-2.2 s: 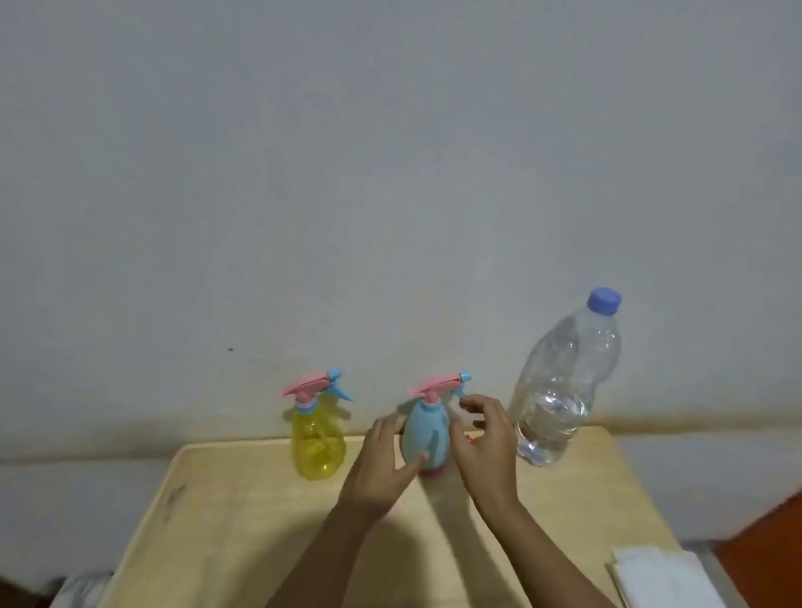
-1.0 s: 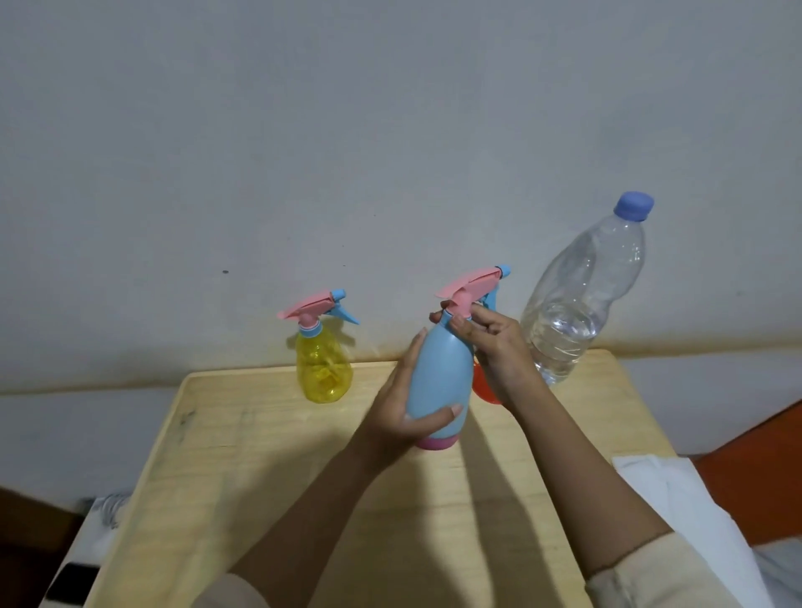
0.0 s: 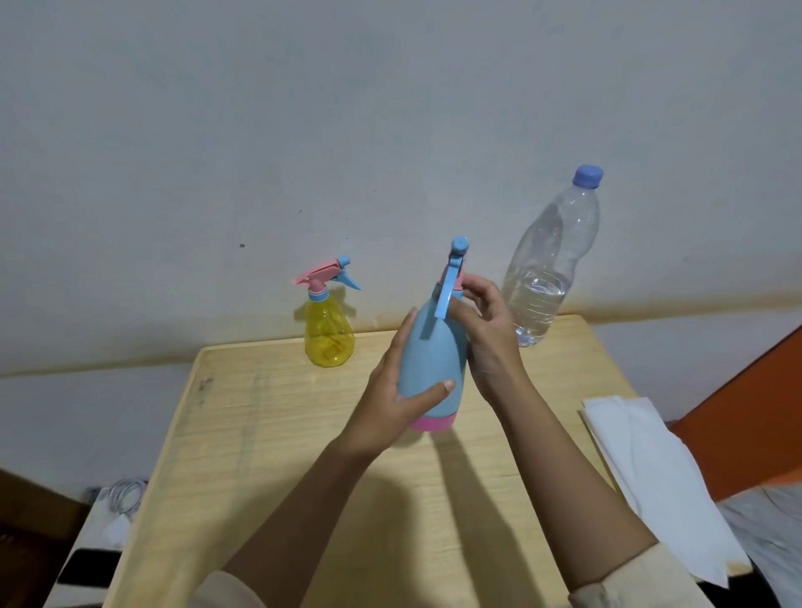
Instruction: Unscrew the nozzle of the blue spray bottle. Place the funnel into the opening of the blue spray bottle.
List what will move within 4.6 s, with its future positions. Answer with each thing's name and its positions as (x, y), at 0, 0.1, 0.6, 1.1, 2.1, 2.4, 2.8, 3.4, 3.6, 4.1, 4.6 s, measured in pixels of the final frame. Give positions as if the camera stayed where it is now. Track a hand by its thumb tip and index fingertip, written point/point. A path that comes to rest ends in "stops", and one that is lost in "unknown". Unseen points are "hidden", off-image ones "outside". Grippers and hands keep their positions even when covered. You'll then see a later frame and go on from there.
blue spray bottle body: (434, 360) (433, 356) (420, 362) (375, 371) (380, 398) (381, 397) (382, 398) (380, 397) (380, 398) (378, 403) (375, 411)
pink and blue spray nozzle: (454, 268) (456, 257) (459, 254) (484, 289) (422, 406) stops
red plastic funnel: (473, 336) (473, 336) (473, 336) (473, 336) (473, 336) (464, 333) (462, 334) (435, 348) (412, 350) (376, 350) (355, 354)
left hand: (457, 380)/(422, 306) (457, 378)/(420, 304) (443, 385)/(410, 315) (403, 382)/(352, 333) (402, 422)/(361, 370) (402, 422)/(359, 371) (403, 423)/(360, 372) (407, 418)/(372, 375) (399, 423)/(362, 381) (390, 423)/(356, 376) (388, 417)/(359, 394)
right hand: (438, 293)/(449, 280) (433, 290)/(446, 286) (438, 274)/(429, 281) (466, 308)/(455, 319) (464, 366)/(490, 337) (456, 351)/(486, 329) (446, 351)/(477, 326) (417, 370)/(448, 333) (403, 368)/(428, 331) (355, 364)/(361, 305) (338, 377)/(344, 319)

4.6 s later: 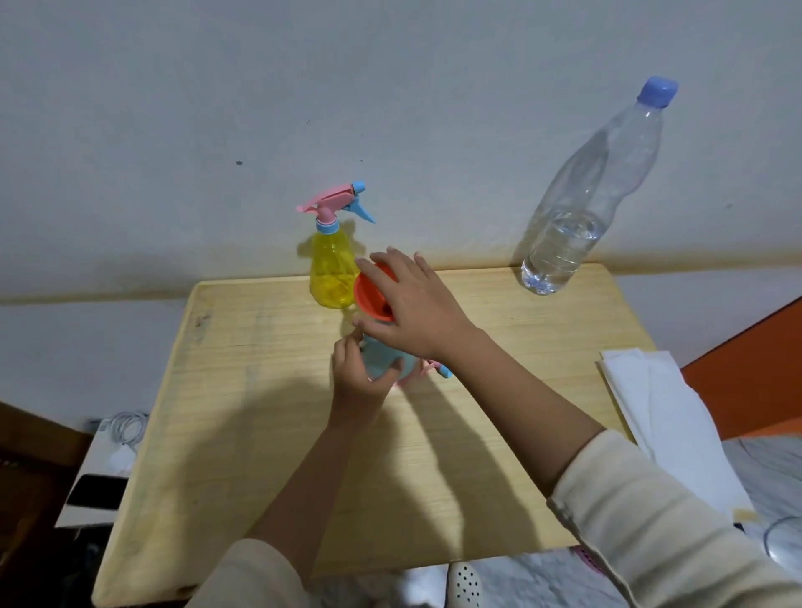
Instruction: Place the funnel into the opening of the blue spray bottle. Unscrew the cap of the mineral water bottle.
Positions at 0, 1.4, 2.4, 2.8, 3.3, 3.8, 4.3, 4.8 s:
red plastic funnel: (375, 292) (392, 292) stops
clear mineral water bottle: hidden (624, 219) (640, 343) (650, 349) (647, 348) (647, 349) (648, 347) (638, 346)
blue bottle cap: (657, 92) (689, 121) (755, 227) (773, 238) (766, 235) (765, 238) (768, 232) (586, 262)
left hand: (404, 362)/(371, 337) (666, 201)/(617, 155) (757, 240)/(747, 195) outside/(753, 212) (776, 248)/(758, 219) (760, 250)/(781, 216) outside/(743, 213) (600, 276)/(575, 261)
right hand: (354, 317)/(360, 253) (583, 255)/(620, 239) (614, 329)/(693, 259) (629, 328)/(697, 262) (624, 336)/(704, 264) (627, 336)/(701, 266) (627, 336)/(695, 266) (609, 338)/(695, 269)

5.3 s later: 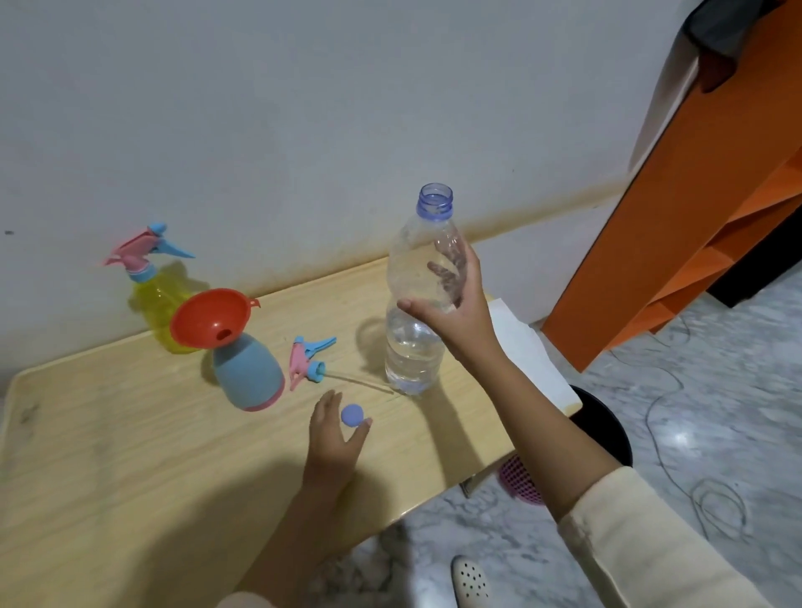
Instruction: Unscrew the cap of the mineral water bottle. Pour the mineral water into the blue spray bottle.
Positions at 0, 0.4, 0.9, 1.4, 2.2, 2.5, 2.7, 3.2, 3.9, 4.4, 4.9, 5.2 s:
clear mineral water bottle: (422, 295) (426, 290) (371, 283) (380, 304) (389, 292) (388, 286) (389, 284) (393, 285) (385, 306) (416, 250) (442, 256) (440, 257)
left hand: (364, 422)/(342, 399) (450, 267)/(411, 214) (375, 242)/(293, 213) (303, 290)/(261, 290) (290, 299)/(257, 301) (290, 295)/(260, 298) (291, 295)/(261, 299) (293, 300)/(267, 301) (295, 287)/(253, 283) (434, 205)/(384, 156) (475, 234)/(440, 176) (465, 240)/(432, 182)
right hand: (396, 308)/(450, 238) (402, 361)/(443, 286) (382, 336)/(383, 253) (399, 338)/(362, 266) (398, 318)/(355, 253) (398, 314)/(354, 247) (400, 310)/(354, 247) (402, 312)/(356, 248) (398, 336)/(364, 261) (403, 308)/(425, 223) (422, 313)/(444, 245) (426, 314)/(447, 246)

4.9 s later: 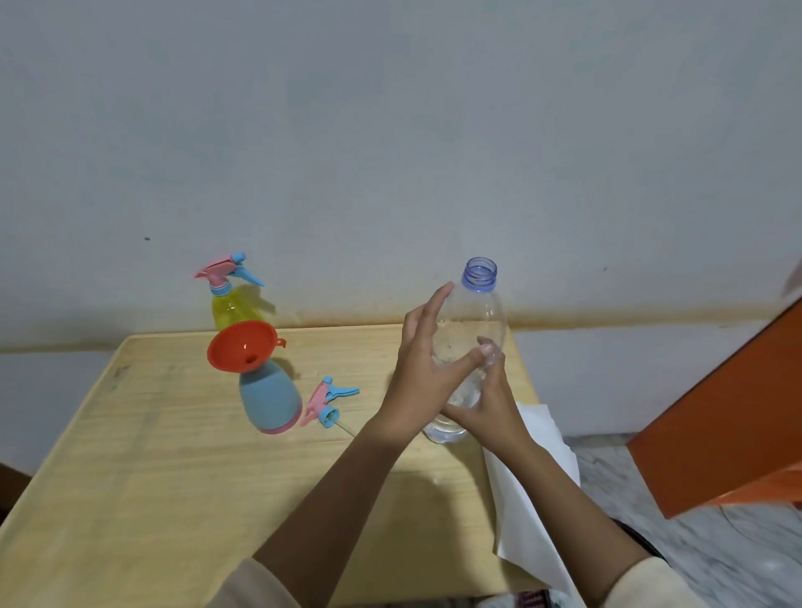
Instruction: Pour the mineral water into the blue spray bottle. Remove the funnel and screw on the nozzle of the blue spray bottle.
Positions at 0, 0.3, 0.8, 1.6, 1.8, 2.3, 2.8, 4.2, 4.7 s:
blue spray bottle body: (269, 396) (269, 396) (269, 396) (264, 400) (266, 399) (265, 398) (266, 401) (264, 399) (257, 408)
pink and blue spray nozzle: (321, 401) (321, 401) (321, 401) (321, 401) (321, 401) (321, 401) (321, 401) (318, 399) (323, 373)
red plastic funnel: (243, 346) (243, 346) (243, 346) (240, 344) (240, 340) (235, 339) (232, 343) (334, 399) (334, 399)
left hand: (490, 344)/(458, 281) (477, 348)/(452, 283) (382, 388)/(387, 355) (264, 399)/(260, 371) (262, 397)/(262, 371) (261, 396)/(261, 371) (266, 402)/(260, 372) (258, 406)/(256, 369) (247, 414)/(249, 375)
right hand: (431, 401)/(478, 337) (435, 403)/(479, 339) (430, 411)/(470, 387) (203, 366)/(262, 314) (205, 360)/(263, 310) (205, 360)/(262, 307) (202, 366)/(259, 312) (305, 416)/(322, 398) (304, 387)/(317, 386)

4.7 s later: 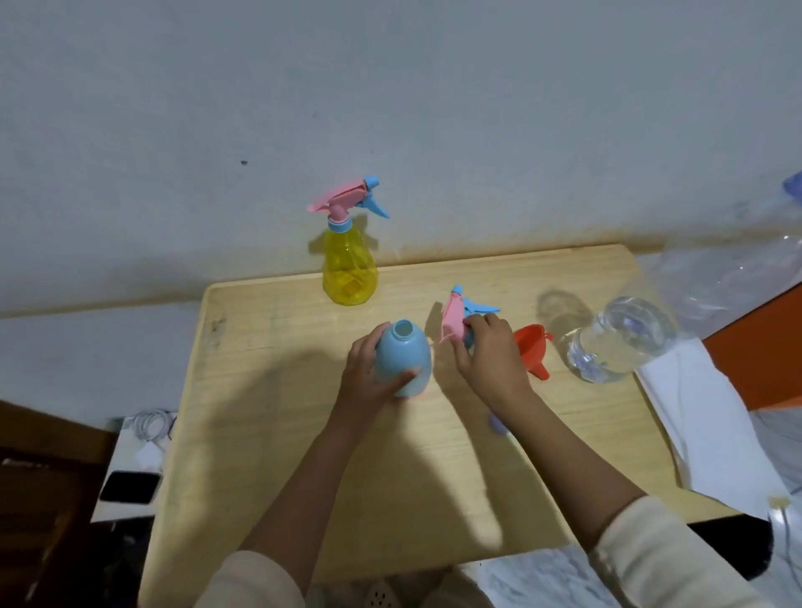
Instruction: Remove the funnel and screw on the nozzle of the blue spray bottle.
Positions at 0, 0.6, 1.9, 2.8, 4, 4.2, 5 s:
blue spray bottle body: (403, 359) (401, 361) (419, 327) (385, 332) (382, 338) (383, 342) (387, 392)
pink and blue spray nozzle: (455, 315) (437, 189) (448, 225) (395, 176) (415, 201) (406, 212) (387, 261)
left hand: (418, 369)/(390, 323) (420, 366)/(389, 325) (437, 363)/(398, 287) (425, 368)/(360, 270) (425, 363)/(339, 287) (423, 366)/(336, 295) (433, 426)/(351, 324)
right hand: (456, 334)/(466, 331) (418, 223)/(424, 207) (449, 254)/(432, 251) (381, 227)/(413, 218) (399, 255)/(417, 241) (383, 251)/(378, 250) (371, 295)/(366, 298)

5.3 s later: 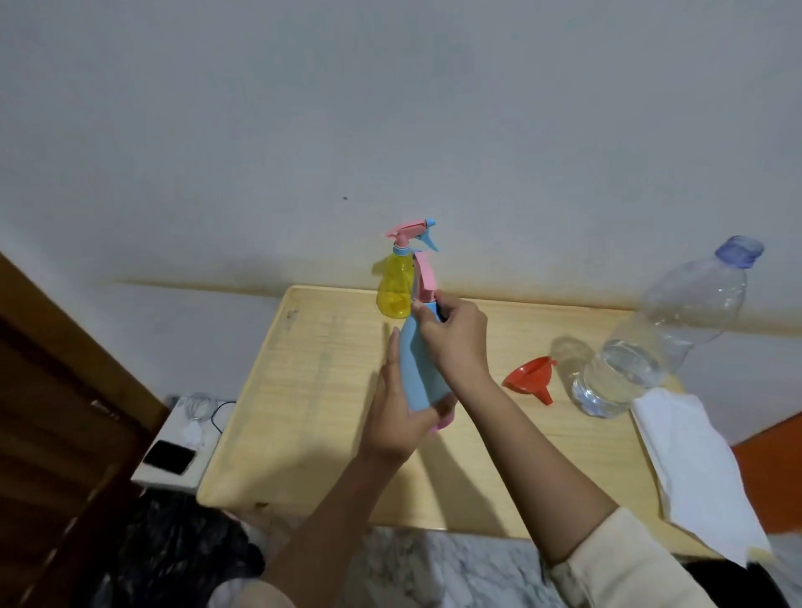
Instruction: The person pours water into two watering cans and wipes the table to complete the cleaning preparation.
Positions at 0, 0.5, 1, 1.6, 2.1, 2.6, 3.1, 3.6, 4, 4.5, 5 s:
blue spray bottle body: (422, 364) (416, 428) (374, 482) (347, 529) (332, 532) (336, 513) (437, 353) (462, 287) (462, 282) (459, 279) (450, 271)
pink and blue spray nozzle: (424, 276) (422, 334) (381, 376) (342, 408) (318, 412) (337, 399) (457, 288) (481, 242) (478, 238) stops
left hand: (458, 403)/(396, 325) (453, 469)/(393, 389) (325, 477)/(315, 453) (286, 481)/(266, 484) (283, 475)/(262, 481) (292, 462)/(271, 464) (458, 386)/(440, 338) (472, 307)/(462, 277) (472, 298)/(452, 276) (468, 285)/(454, 273) (404, 282)/(383, 271)
right hand: (417, 298)/(420, 316) (393, 337)/(405, 345) (367, 387)/(369, 385) (340, 419)/(336, 422) (320, 424)/(328, 424) (333, 409)/(338, 407) (440, 299)/(458, 283) (462, 258)/(491, 246) (463, 249)/(489, 237) (462, 255)/(495, 237) (422, 281)/(435, 271)

